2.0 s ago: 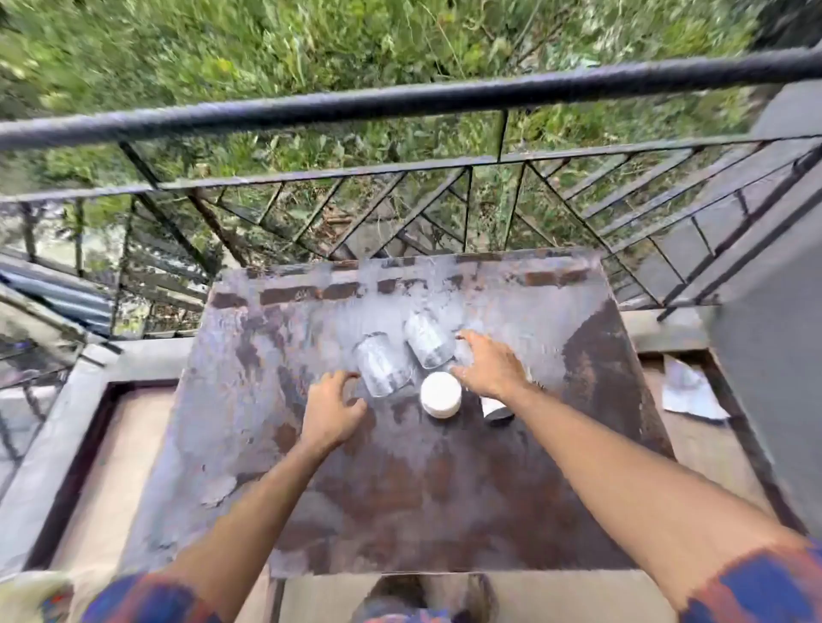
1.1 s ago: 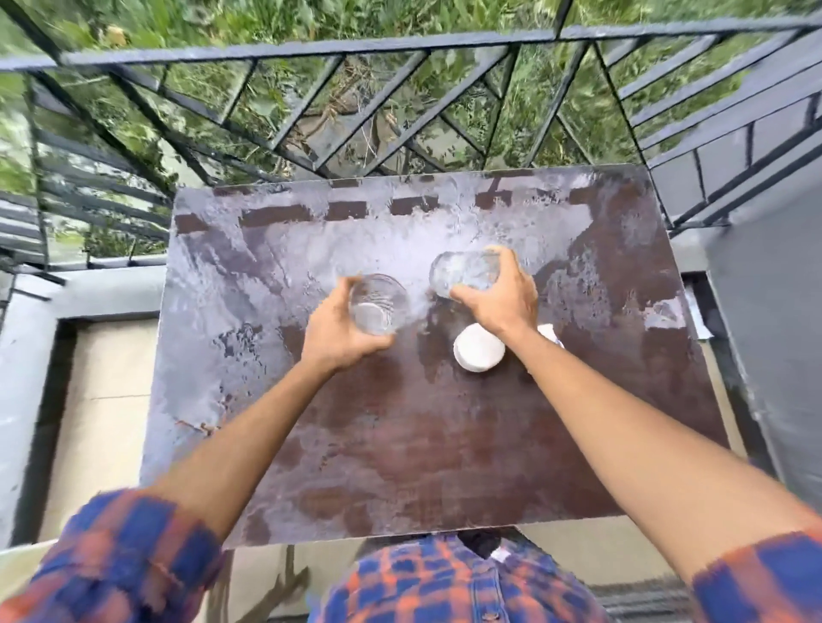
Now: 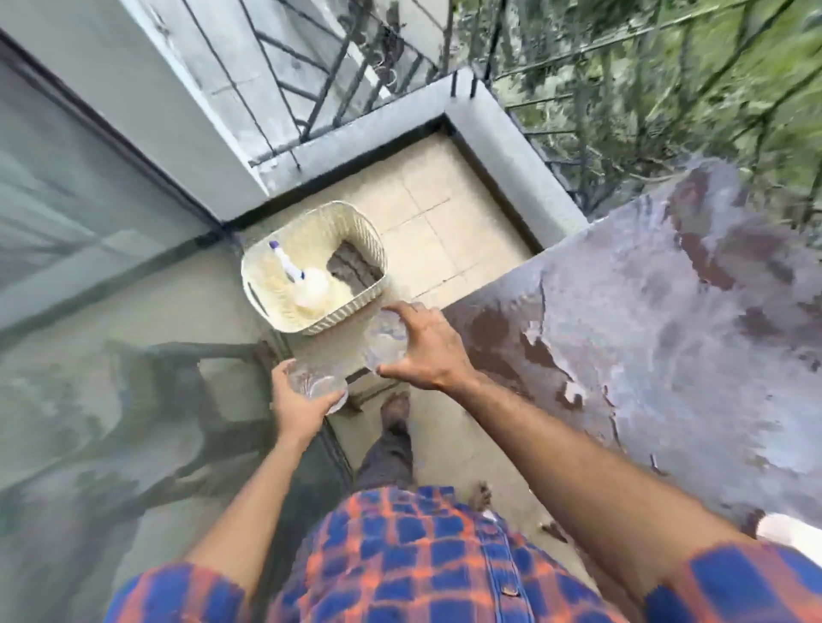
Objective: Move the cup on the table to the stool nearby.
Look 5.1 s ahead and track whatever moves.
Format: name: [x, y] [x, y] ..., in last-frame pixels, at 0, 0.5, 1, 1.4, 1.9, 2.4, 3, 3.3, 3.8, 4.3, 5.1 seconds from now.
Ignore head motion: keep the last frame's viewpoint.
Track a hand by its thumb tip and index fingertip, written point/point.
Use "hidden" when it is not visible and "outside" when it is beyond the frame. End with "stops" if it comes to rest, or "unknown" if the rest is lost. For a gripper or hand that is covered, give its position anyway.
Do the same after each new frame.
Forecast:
clear drinking glass: [320, 385] [308, 364] [312, 360] [306, 362] hidden hidden hidden hidden hidden [302, 356] [302, 356]
clear drinking glass: [385, 340] [356, 338] [350, 341] [341, 337] hidden hidden hidden hidden hidden [349, 337] [349, 337]
cream cup: [790, 534] [790, 534] [790, 534] [790, 534] [790, 534] [790, 534] [800, 549] [786, 511] [485, 391] [342, 377] [321, 355]
small white mug: outside outside outside outside outside outside outside outside [639, 453] [420, 385] [379, 317]
left hand: [343, 395]/[299, 368] [330, 367]/[287, 349] [334, 367]/[289, 349] [314, 365]/[294, 351] [510, 381]/[515, 378] [746, 544]/[760, 521] [789, 577]/[818, 531] [794, 552]/[805, 494] [510, 427]/[476, 367] [361, 396]/[327, 366] [336, 365]/[309, 338]
right hand: [377, 367]/[388, 309] [344, 353]/[360, 315] [334, 363]/[355, 316] [348, 344]/[350, 335] [573, 431]/[573, 419] outside outside outside [628, 467]/[642, 437] [407, 403]/[427, 368] [363, 318]/[390, 312]

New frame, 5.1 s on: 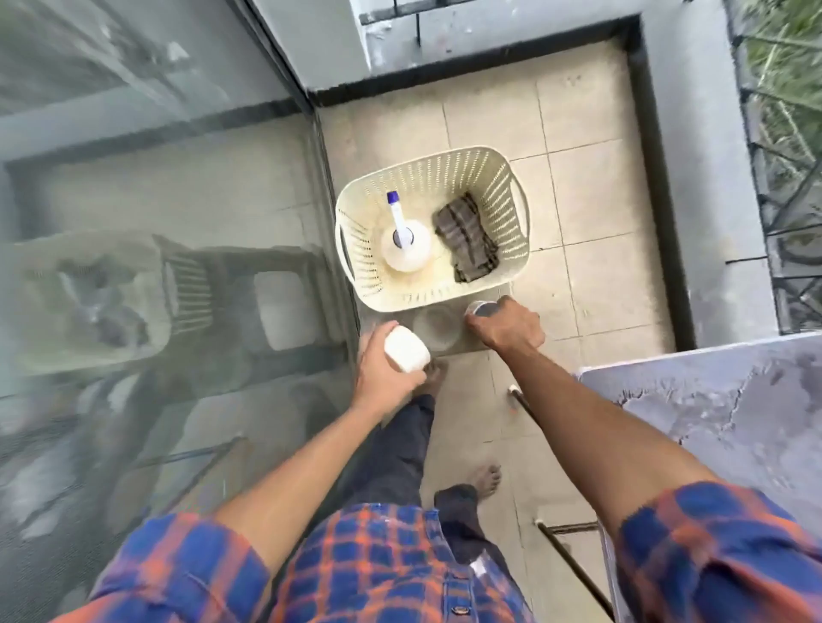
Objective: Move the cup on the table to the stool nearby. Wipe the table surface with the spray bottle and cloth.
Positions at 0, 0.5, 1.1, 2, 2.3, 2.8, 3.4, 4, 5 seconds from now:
cream cup: [406, 349] [419, 338] [436, 328] stops
white spray bottle with blue nozzle: [405, 240] [405, 240] [405, 240] [405, 240] [407, 241] [412, 227] [486, 356] [542, 584] [528, 426]
dark checked cloth: [465, 236] [465, 236] [465, 236] [465, 236] [453, 215] [451, 229] [714, 419] outside [675, 488]
left hand: [424, 374]/[398, 324] [443, 354]/[401, 316] [460, 345]/[420, 317] [403, 265]/[369, 199] [421, 254]/[401, 185] [422, 208]/[394, 175] [591, 252]/[605, 272] outside/[663, 571] [701, 433]/[646, 448]
right hand: [466, 313]/[497, 310] [469, 302]/[497, 298] [481, 330]/[486, 333] [450, 246]/[465, 224] [442, 255]/[460, 210] [445, 210]/[461, 197] [728, 411]/[754, 380] outside [646, 483]/[681, 460]

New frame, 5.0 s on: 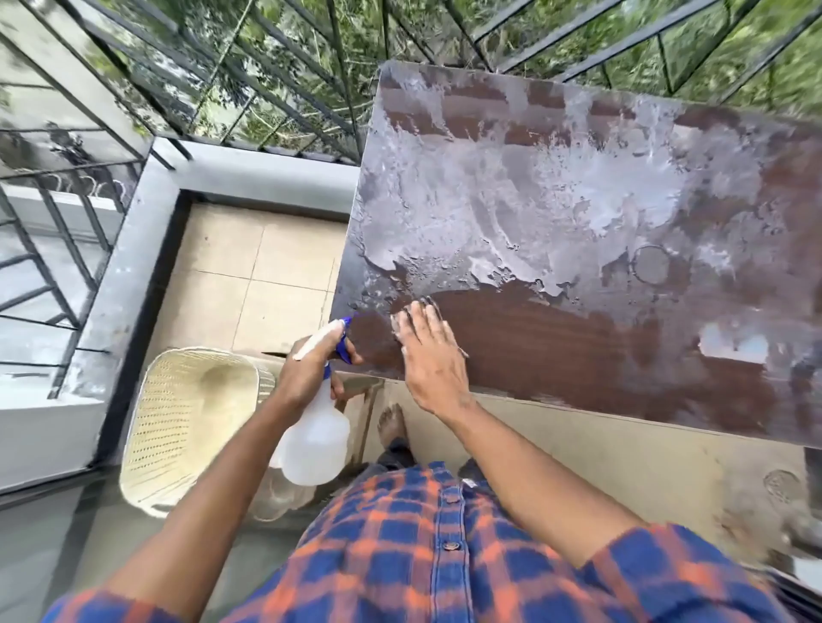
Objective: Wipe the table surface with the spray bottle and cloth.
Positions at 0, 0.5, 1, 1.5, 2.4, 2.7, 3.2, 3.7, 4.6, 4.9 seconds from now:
white spray bottle with blue nozzle: [316, 428] [292, 430] [275, 441] [268, 441] [280, 432] [286, 427] [336, 411] [432, 409] [530, 415] [548, 414]
dark checked cloth: [424, 328] [502, 334] [424, 342] [331, 323] [393, 354] [407, 326] [525, 347] [533, 358] [684, 379] [701, 367]
left hand: [339, 324]/[351, 355] [310, 328]/[324, 360] [289, 336]/[305, 370] [274, 335]/[293, 367] [291, 329]/[308, 363] [304, 324]/[317, 357] [372, 312]/[375, 346] [477, 313]/[473, 348] [550, 315]/[551, 347] [573, 316]/[573, 349]
right hand: [410, 348]/[408, 317] [472, 341]/[494, 316] [417, 366]/[413, 330] [330, 354]/[310, 317] [400, 377]/[377, 351] [399, 345]/[393, 312] [521, 350]/[526, 320] [524, 392]/[531, 347] [677, 396]/[690, 361] [672, 370]/[704, 348]

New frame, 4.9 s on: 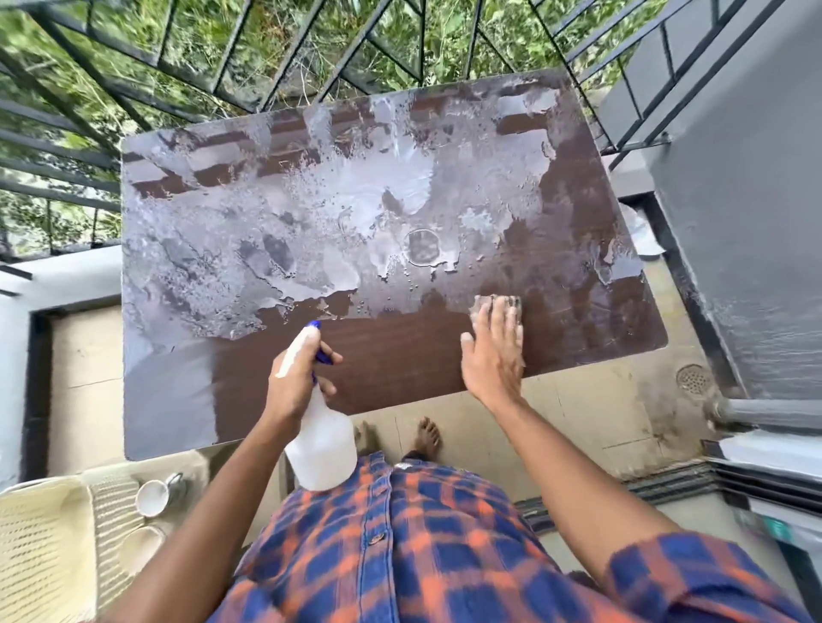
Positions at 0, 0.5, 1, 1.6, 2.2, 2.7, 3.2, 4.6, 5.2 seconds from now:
white spray bottle with blue nozzle: [319, 433] [363, 399] [415, 377] [509, 357] [532, 343] [516, 332] [516, 324] [397, 344] [369, 346]
dark checked cloth: [496, 324] [563, 345] [574, 327] [612, 306] [604, 281] [527, 259] [565, 191] [548, 230] [575, 239]
left hand: [315, 331]/[330, 361] [376, 301]/[388, 332] [430, 281]/[437, 311] [505, 262]/[517, 290] [522, 248]/[537, 275] [497, 239]/[513, 264] [488, 231]/[507, 256] [374, 250]/[396, 274] [358, 252]/[379, 278]
right hand: [467, 337]/[489, 306] [552, 359]/[564, 322] [579, 360]/[565, 318] [621, 339]/[603, 303] [604, 302]/[594, 271] [532, 287]/[518, 252] [553, 213]/[556, 178] [519, 250]/[534, 225] [556, 258]/[569, 233]

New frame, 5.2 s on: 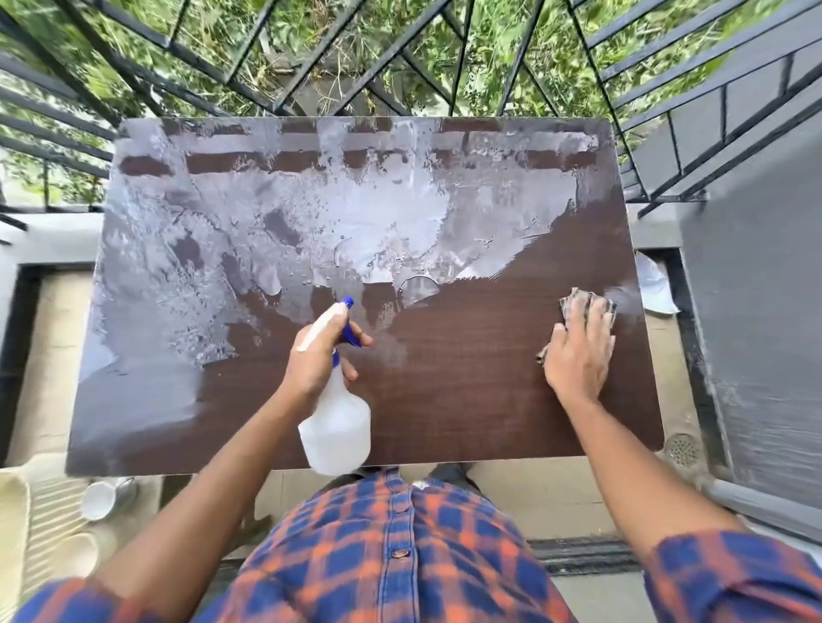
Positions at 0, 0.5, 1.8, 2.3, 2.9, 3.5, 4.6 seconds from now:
white spray bottle with blue nozzle: [334, 416] [286, 432] [234, 451] [186, 453] [59, 468] [60, 461] outside
dark checked cloth: [584, 316] [367, 320] [319, 297] [415, 292] [250, 330] [265, 335] [70, 329]
left hand: [341, 308]/[359, 338] [285, 321]/[309, 349] [214, 337]/[242, 359] [171, 339]/[208, 362] [64, 348]/[100, 373] [69, 345]/[104, 371] outside
right hand: [560, 333]/[579, 307] [366, 346]/[364, 308] [308, 333]/[306, 292] [387, 319]/[405, 290] [248, 331]/[247, 302] [278, 355]/[281, 326] [95, 355]/[86, 316]

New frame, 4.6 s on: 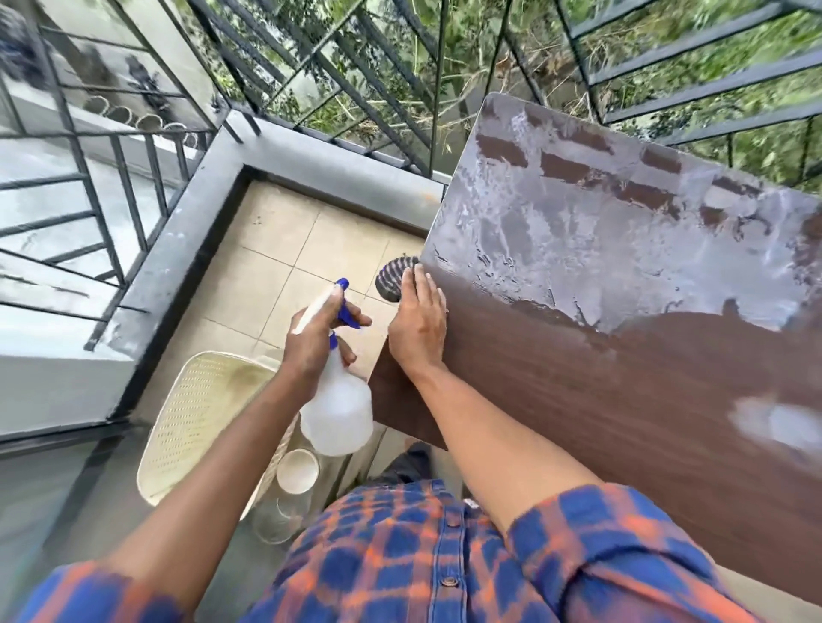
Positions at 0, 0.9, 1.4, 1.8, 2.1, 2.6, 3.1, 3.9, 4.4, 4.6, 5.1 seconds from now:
white spray bottle with blue nozzle: [335, 397] [325, 400] [340, 395] [350, 378] [367, 357] [396, 338] [418, 336] [555, 361] [718, 403] [764, 417] [818, 434]
dark checked cloth: [399, 279] [380, 268] [395, 310] [427, 276] [432, 252] [637, 309] [472, 255] [657, 293] [756, 320] outside outside
left hand: [337, 288]/[358, 318] [324, 290]/[346, 320] [341, 287]/[360, 319] [349, 272]/[369, 301] [374, 249]/[392, 277] [420, 231]/[428, 267] [446, 233]/[451, 267] [591, 262]/[593, 292] [764, 304]/[758, 333] [812, 324]/[811, 349] outside
right hand: [412, 312]/[414, 271] [400, 303]/[396, 261] [431, 322]/[401, 300] [415, 301]/[426, 266] [423, 271]/[430, 235] [623, 316]/[668, 310] [467, 281]/[478, 237] [651, 318]/[658, 284] [740, 342]/[755, 309] [811, 360]/outside outside

